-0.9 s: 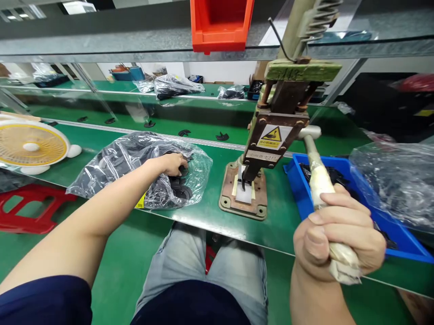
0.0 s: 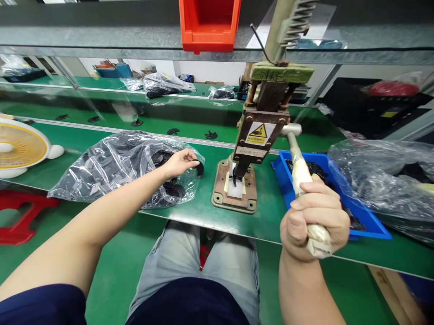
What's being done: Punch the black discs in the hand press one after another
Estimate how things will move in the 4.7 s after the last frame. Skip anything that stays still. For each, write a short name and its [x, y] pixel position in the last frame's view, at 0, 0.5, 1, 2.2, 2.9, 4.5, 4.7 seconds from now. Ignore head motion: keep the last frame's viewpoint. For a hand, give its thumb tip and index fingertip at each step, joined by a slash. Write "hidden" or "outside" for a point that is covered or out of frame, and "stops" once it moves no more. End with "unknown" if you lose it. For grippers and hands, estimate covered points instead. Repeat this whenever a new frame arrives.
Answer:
taped press lever: [301, 173] [301, 174] [298, 173] hidden [394, 108] stops
black crescent disc: [235, 179] [235, 179] [235, 179] [231, 176] [226, 215] hidden hidden
black crescent disc: [199, 168] [206, 168] [226, 170] [223, 175] [218, 207] hidden hidden
left hand: [200, 164]/[194, 161] [210, 177]/[205, 173] [231, 172]/[223, 173] [229, 177]/[222, 178] [226, 209]/[216, 213] unknown

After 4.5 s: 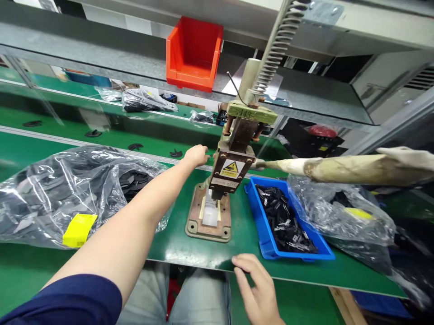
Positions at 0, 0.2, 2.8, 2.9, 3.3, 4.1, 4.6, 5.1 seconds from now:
small black strap: hidden hidden hidden hidden hidden [254, 213] [189, 263] [194, 213]
right hand: [240, 273]/[233, 265] [283, 244]/[280, 237] unknown

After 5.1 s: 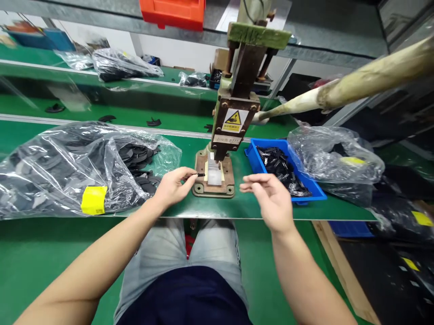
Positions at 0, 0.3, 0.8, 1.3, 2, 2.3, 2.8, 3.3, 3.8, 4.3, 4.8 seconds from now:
taped press lever: [325, 96] [351, 89] [297, 140] [272, 149] [270, 152] [272, 151] [276, 152] [275, 154] [274, 156] [274, 154] [271, 152]
small black strap: [201, 175] [213, 164] [212, 165] hidden hidden hidden hidden hidden hidden hidden hidden
black crescent disc: hidden hidden hidden hidden [168, 169] [178, 163] [193, 171] [211, 166] [210, 168] [213, 170] [213, 164]
left hand: [196, 178]/[196, 176] [208, 167]/[210, 167] [210, 167]/[216, 169] [162, 150]/[158, 148] [164, 172]/[163, 170] [173, 165]/[177, 163] [196, 167]/[188, 169] [216, 162]/[206, 164] [215, 164]/[211, 165] [218, 167]/[215, 165] [150, 170]/[152, 166]
right hand: [253, 184]/[249, 179] [358, 118]/[344, 97] [294, 162]/[296, 172] [264, 183]/[267, 190] [263, 183]/[267, 190] [264, 185]/[268, 190] [264, 187]/[267, 192] [263, 187]/[268, 192] [266, 187]/[267, 192] stops

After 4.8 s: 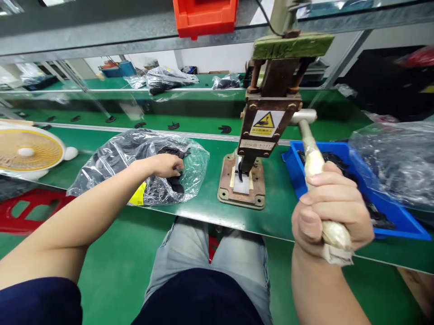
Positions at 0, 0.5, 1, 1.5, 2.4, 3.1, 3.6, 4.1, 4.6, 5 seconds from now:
taped press lever: [315, 165] [313, 165] [314, 165] [313, 164] [313, 165] [408, 77] [427, 84] stops
black crescent disc: [241, 173] [241, 173] [241, 173] [241, 173] [241, 173] [236, 172] [228, 206] [224, 209] [226, 201] [225, 221]
black crescent disc: hidden [182, 161] [199, 164] [218, 164] [232, 168] [230, 171] [223, 193] [222, 199] [228, 204] [225, 210]
left hand: [179, 173]/[182, 169] [183, 163]/[180, 165] [199, 166]/[196, 160] [223, 169]/[216, 169] [238, 171]/[229, 174] [238, 169]/[229, 174] [229, 201]/[218, 205] [227, 201]/[217, 203] [231, 202]/[217, 208] [231, 202]/[214, 207]
right hand: [305, 208]/[309, 215] [304, 207]/[310, 215] [303, 208]/[310, 216] [304, 209]/[311, 216] [305, 207]/[312, 214] [407, 112]/outside [230, 204]/[233, 198] [232, 210]/[231, 204] [234, 212]/[231, 209] [233, 215]/[231, 210]

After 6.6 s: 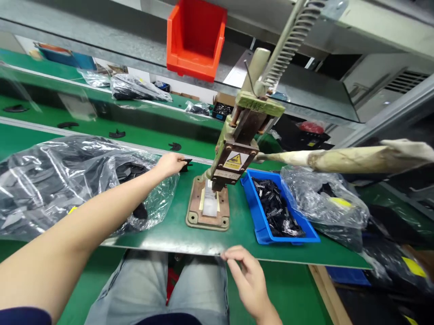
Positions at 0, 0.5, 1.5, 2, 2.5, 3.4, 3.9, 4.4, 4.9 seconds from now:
taped press lever: [322, 160] [322, 160] [322, 160] [322, 160] [322, 160] [322, 160] [322, 160] [322, 160] [309, 172]
small black strap: hidden hidden hidden hidden hidden [202, 248] [200, 247] [201, 208] [209, 195]
left hand: [189, 162]/[188, 163] [203, 159]/[203, 157] [188, 230]/[191, 225] [186, 227]/[191, 224] [185, 228]/[188, 225] [196, 252]/[204, 244] [197, 250]/[198, 249] [200, 210]/[199, 208] [205, 195]/[209, 197]
right hand: [232, 261]/[226, 260] [284, 244]/[280, 238] [253, 180]/[255, 177] unknown

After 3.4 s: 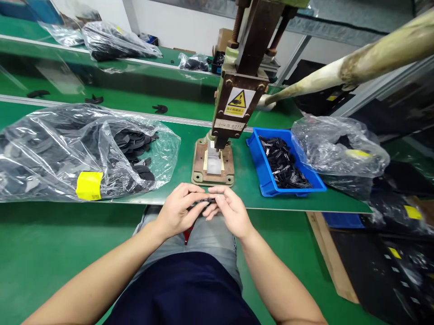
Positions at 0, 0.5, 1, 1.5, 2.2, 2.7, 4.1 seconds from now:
taped press lever: [336, 75] [336, 75] [336, 75] [341, 90] [276, 141] stops
small black strap: [210, 200] [208, 199] [206, 166] [215, 155] hidden hidden hidden
black crescent disc: hidden hidden hidden hidden hidden [142, 156] [209, 143]
left hand: [204, 203]/[211, 196] [204, 201]/[205, 200] [205, 168]/[204, 167] [210, 155]/[214, 158] [161, 151]/[163, 148] [145, 166]/[144, 160] [203, 149]/[200, 151]
right hand: [216, 195]/[209, 192] [213, 200]/[208, 197] [270, 161]/[273, 146] [407, 43]/[379, 69] [266, 177]/[272, 185] [267, 177]/[273, 185] [269, 180]/[273, 187]

